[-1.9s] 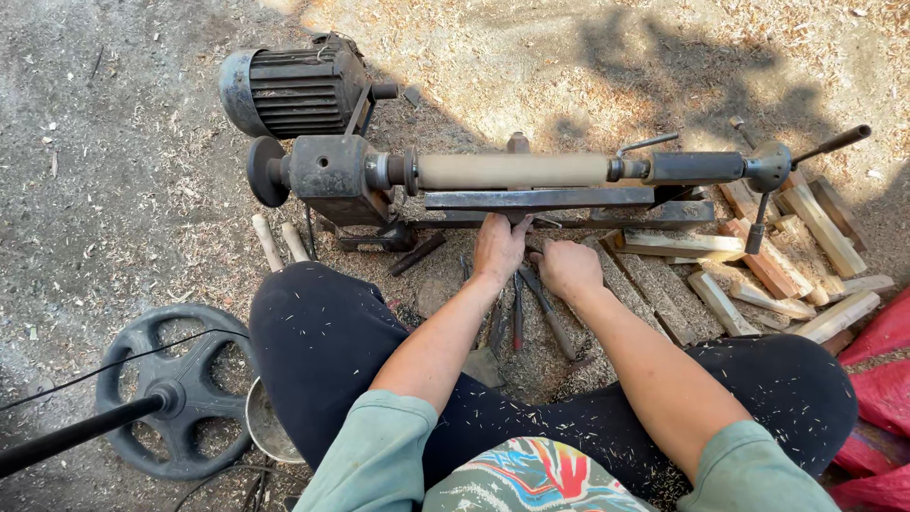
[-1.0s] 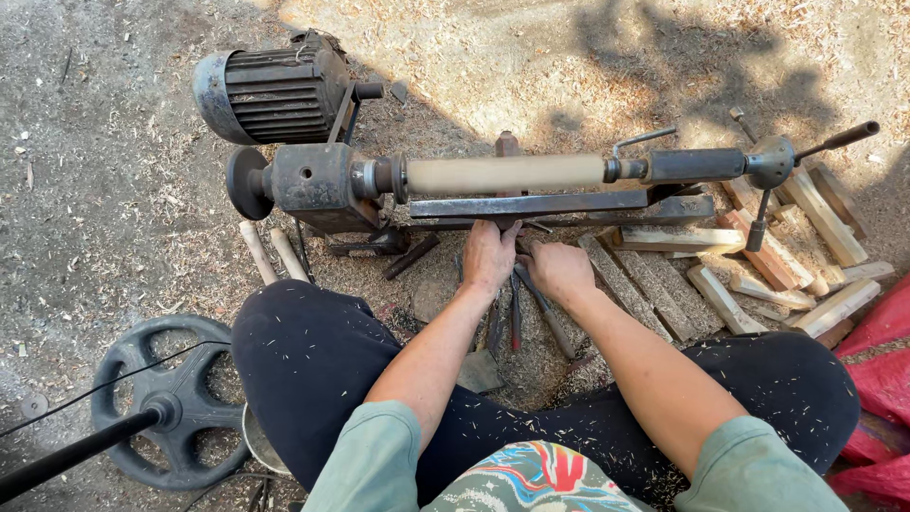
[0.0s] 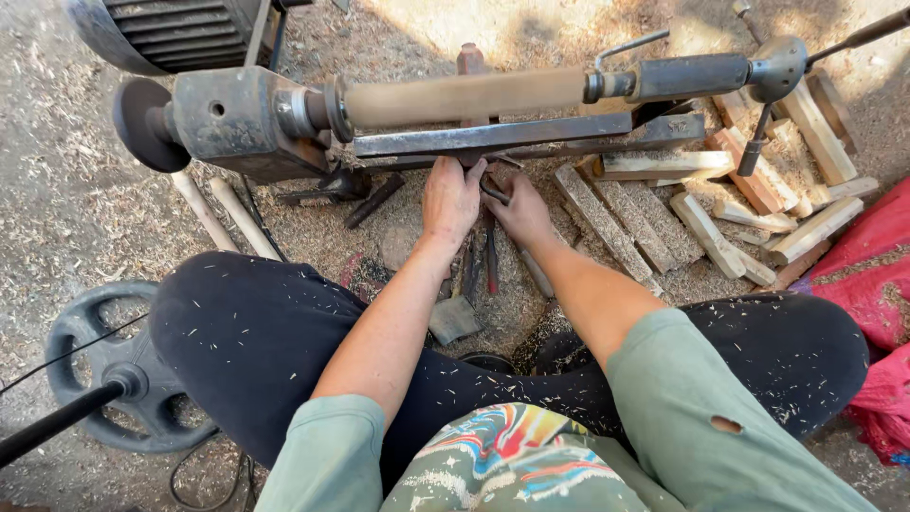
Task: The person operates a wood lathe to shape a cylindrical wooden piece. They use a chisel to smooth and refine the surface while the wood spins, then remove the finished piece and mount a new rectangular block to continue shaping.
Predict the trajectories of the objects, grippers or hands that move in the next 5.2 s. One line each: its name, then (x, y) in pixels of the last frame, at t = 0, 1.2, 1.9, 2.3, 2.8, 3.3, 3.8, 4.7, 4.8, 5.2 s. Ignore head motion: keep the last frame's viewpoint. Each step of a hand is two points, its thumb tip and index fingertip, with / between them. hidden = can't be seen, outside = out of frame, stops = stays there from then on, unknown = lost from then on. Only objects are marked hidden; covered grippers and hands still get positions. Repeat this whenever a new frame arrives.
flat chisel with wooden handle: (529, 259) (402, 239) (388, 232) (381, 230) (378, 231) (374, 233) (377, 227) hidden hidden hidden
long metal tool rest: (491, 138) (493, 138) (493, 138) (493, 138) (493, 138) (493, 138) (493, 138) (492, 157) (500, 127) (495, 126)
left hand: (479, 162)/(460, 149) (390, 166)/(422, 194) (385, 154)/(413, 184) (380, 152)/(407, 184) (379, 154)/(404, 184) (377, 151)/(400, 181) (376, 152)/(403, 180) (492, 166)/(481, 154) (492, 165)/(479, 155) (492, 160)/(479, 146)
right hand: (491, 203)/(511, 195) (403, 192)/(392, 216) (392, 185)/(371, 201) (384, 185)/(363, 201) (382, 186)/(362, 202) (376, 185)/(354, 203) (381, 185)/(364, 201) (494, 192)/(511, 190) stops

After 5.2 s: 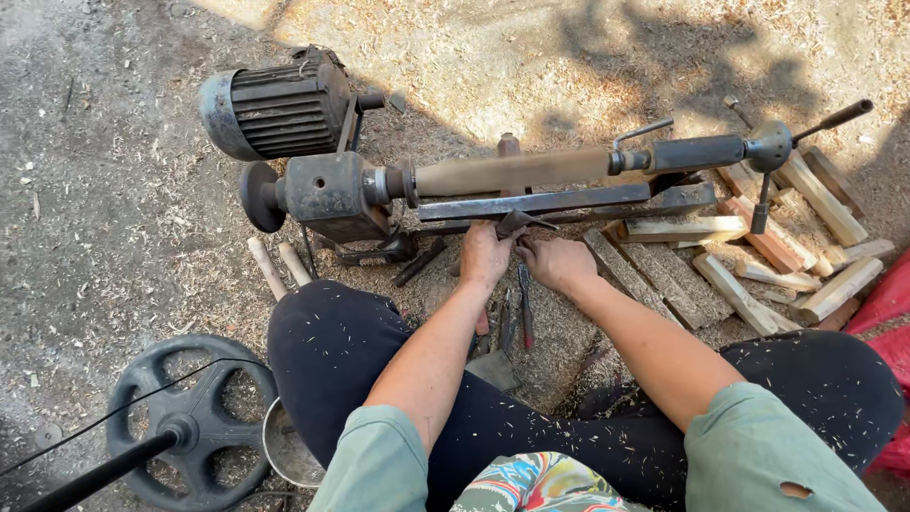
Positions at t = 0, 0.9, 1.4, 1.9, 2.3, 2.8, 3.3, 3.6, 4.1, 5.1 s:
flat chisel with wooden handle: hidden hidden (472, 264) (448, 277) (446, 278) (449, 279) (479, 277) (473, 277) (448, 277) (427, 278)
long metal tool rest: (529, 203) (548, 192) (517, 215) stops
left hand: (521, 232)/(509, 222) (515, 232)/(509, 220) (475, 217)/(476, 222) (439, 217)/(461, 239) (438, 217)/(458, 239) (442, 217)/(459, 237) (473, 215)/(490, 238) (467, 216)/(486, 238) (440, 219)/(458, 238) (422, 217)/(440, 239)
right hand: (521, 253)/(536, 257) (522, 250)/(525, 250) (494, 234)/(500, 236) (445, 235)/(433, 255) (445, 237)/(430, 253) (449, 238)/(432, 256) (482, 235)/(462, 251) (476, 235)/(457, 252) (448, 237)/(431, 251) (426, 236)/(410, 256)

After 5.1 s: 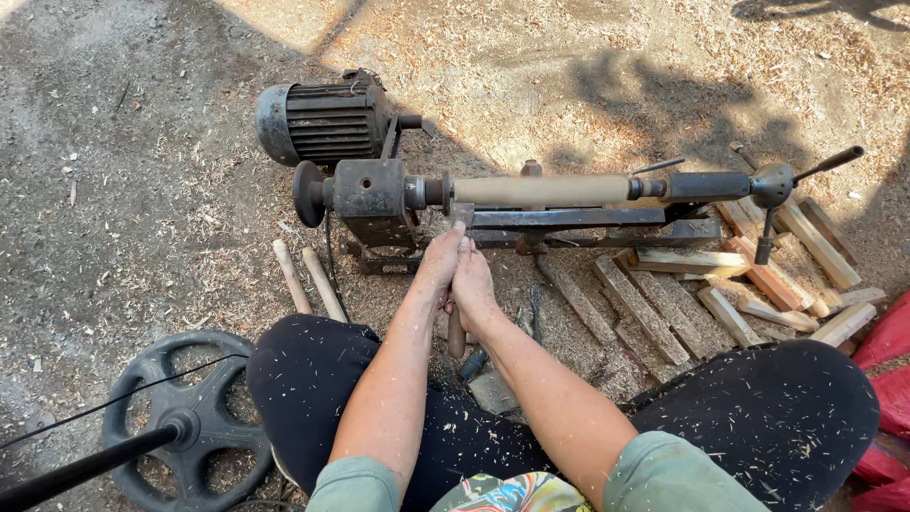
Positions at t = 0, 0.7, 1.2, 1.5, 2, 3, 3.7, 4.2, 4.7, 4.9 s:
flat chisel with wooden handle: (459, 280) (491, 284) (527, 280) (518, 282) (486, 282) (464, 282) (459, 278) (481, 279) (512, 278) (536, 279)
left hand: (457, 224)/(471, 246) (490, 227)/(498, 254) (525, 225)/(537, 247) (514, 226)/(528, 248) (482, 227)/(496, 248) (461, 221)/(475, 245) (455, 224)/(468, 245) (478, 222)/(492, 244) (507, 224)/(518, 244) (532, 222)/(542, 244)
right hand: (465, 238)/(447, 256) (498, 246)/(479, 254) (541, 237)/(517, 254) (527, 240)/(506, 255) (492, 243)/(472, 259) (469, 237)/(449, 258) (466, 240)/(448, 259) (491, 238)/(470, 257) (520, 239)/(501, 256) (545, 238)/(524, 251)

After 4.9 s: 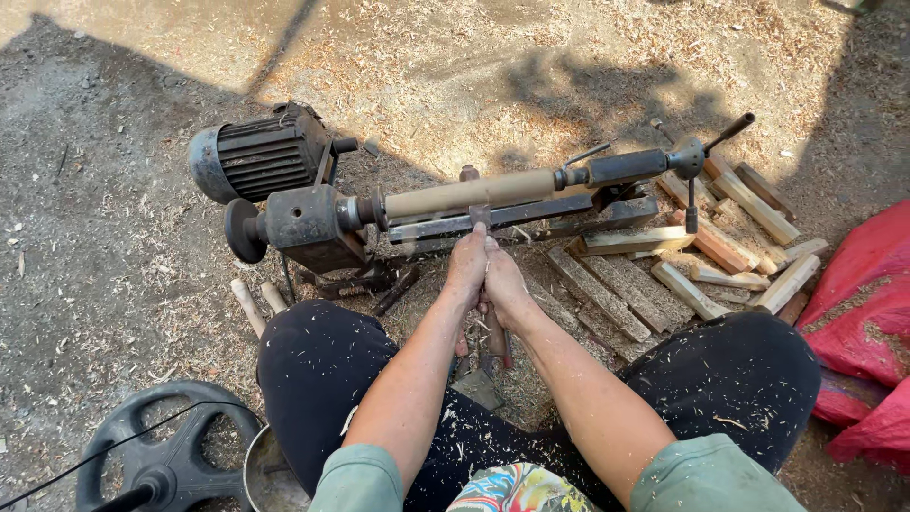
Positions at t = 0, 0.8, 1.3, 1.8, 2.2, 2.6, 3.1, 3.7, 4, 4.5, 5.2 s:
flat chisel with wooden handle: (488, 280) (526, 271) (512, 273) (545, 271) (529, 267) (499, 270) (492, 263) (483, 278) (481, 273) (512, 270) (532, 267)
left hand: (478, 225)/(493, 244) (511, 219)/(528, 238) (496, 221)/(514, 239) (527, 219)/(544, 237) (518, 215)/(535, 234) (485, 210)/(502, 230) (480, 211)/(494, 231) (466, 219)/(485, 237) (466, 217)/(484, 235) (496, 217)/(513, 238) (516, 210)/(534, 231)
right hand: (487, 240)/(469, 255) (527, 230)/(513, 254) (513, 234)/(496, 253) (546, 227)/(527, 250) (534, 227)/(517, 248) (499, 225)/(486, 250) (494, 225)/(482, 254) (479, 233)/(465, 257) (480, 231)/(466, 255) (513, 229)/(496, 251) (531, 223)/(514, 248)

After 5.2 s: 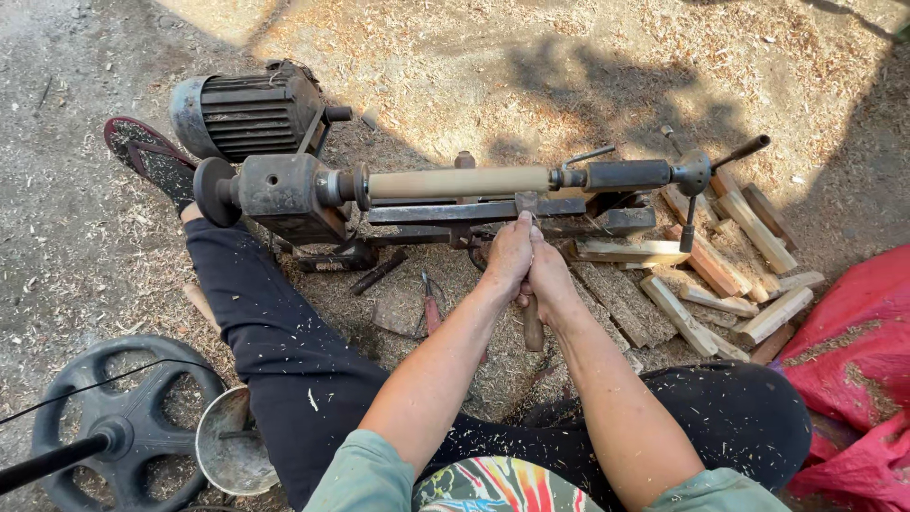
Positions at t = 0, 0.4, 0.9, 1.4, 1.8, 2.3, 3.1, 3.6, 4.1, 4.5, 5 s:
flat chisel with wooden handle: (530, 272) (522, 273) (501, 272) (548, 274) (561, 276) (547, 276) (504, 281) (463, 284) (479, 283) (521, 280) (547, 278)
left hand: (524, 209)/(539, 234) (517, 213)/(532, 237) (496, 214)/(511, 238) (539, 214)/(555, 238) (551, 214)/(565, 237) (537, 219)/(553, 238) (497, 224)/(511, 246) (459, 227)/(473, 247) (474, 226)/(490, 248) (515, 223)/(530, 247) (537, 221)/(552, 243)
right hand: (536, 226)/(514, 249) (530, 229)/(510, 254) (510, 229)/(489, 248) (555, 230)/(535, 252) (567, 230)/(545, 250) (554, 230)/(532, 250) (508, 235)/(487, 259) (464, 240)/(447, 269) (488, 244)/(467, 262) (529, 239)/(507, 258) (554, 237)/(533, 256)

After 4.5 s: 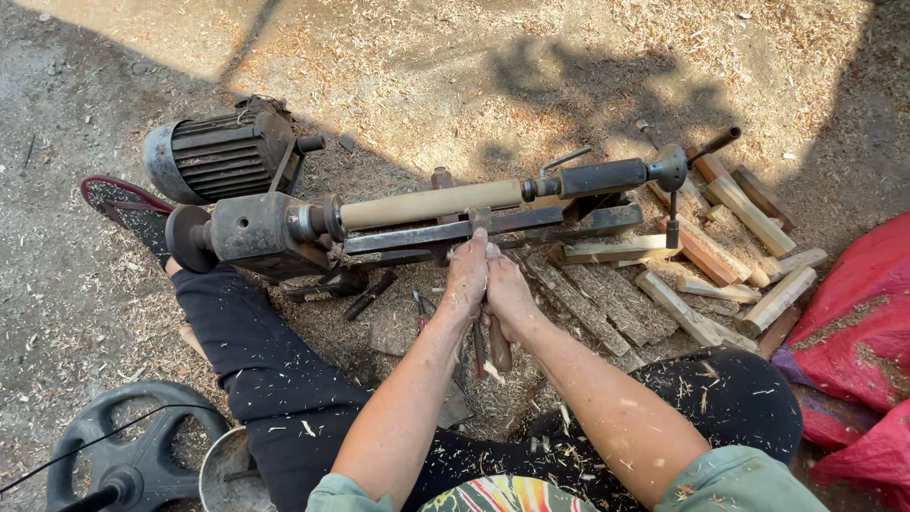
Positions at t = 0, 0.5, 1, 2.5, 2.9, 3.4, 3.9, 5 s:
flat chisel with wooden handle: (491, 289) (515, 284) (505, 282) (537, 280) (510, 294) (489, 300) (460, 301) (402, 313)
left hand: (479, 231)/(497, 253) (500, 227)/(518, 246) (493, 226)/(511, 247) (513, 223)/(534, 240) (492, 232)/(514, 255) (474, 238)/(495, 260) (446, 240)/(469, 259) (394, 251)/(416, 270)
right hand: (491, 247)/(472, 269) (516, 243)/(498, 264) (507, 238)/(490, 260) (527, 237)/(518, 265) (499, 249)/(489, 276) (477, 265)/(466, 287) (445, 265)/(437, 290) (393, 272)/(378, 296)

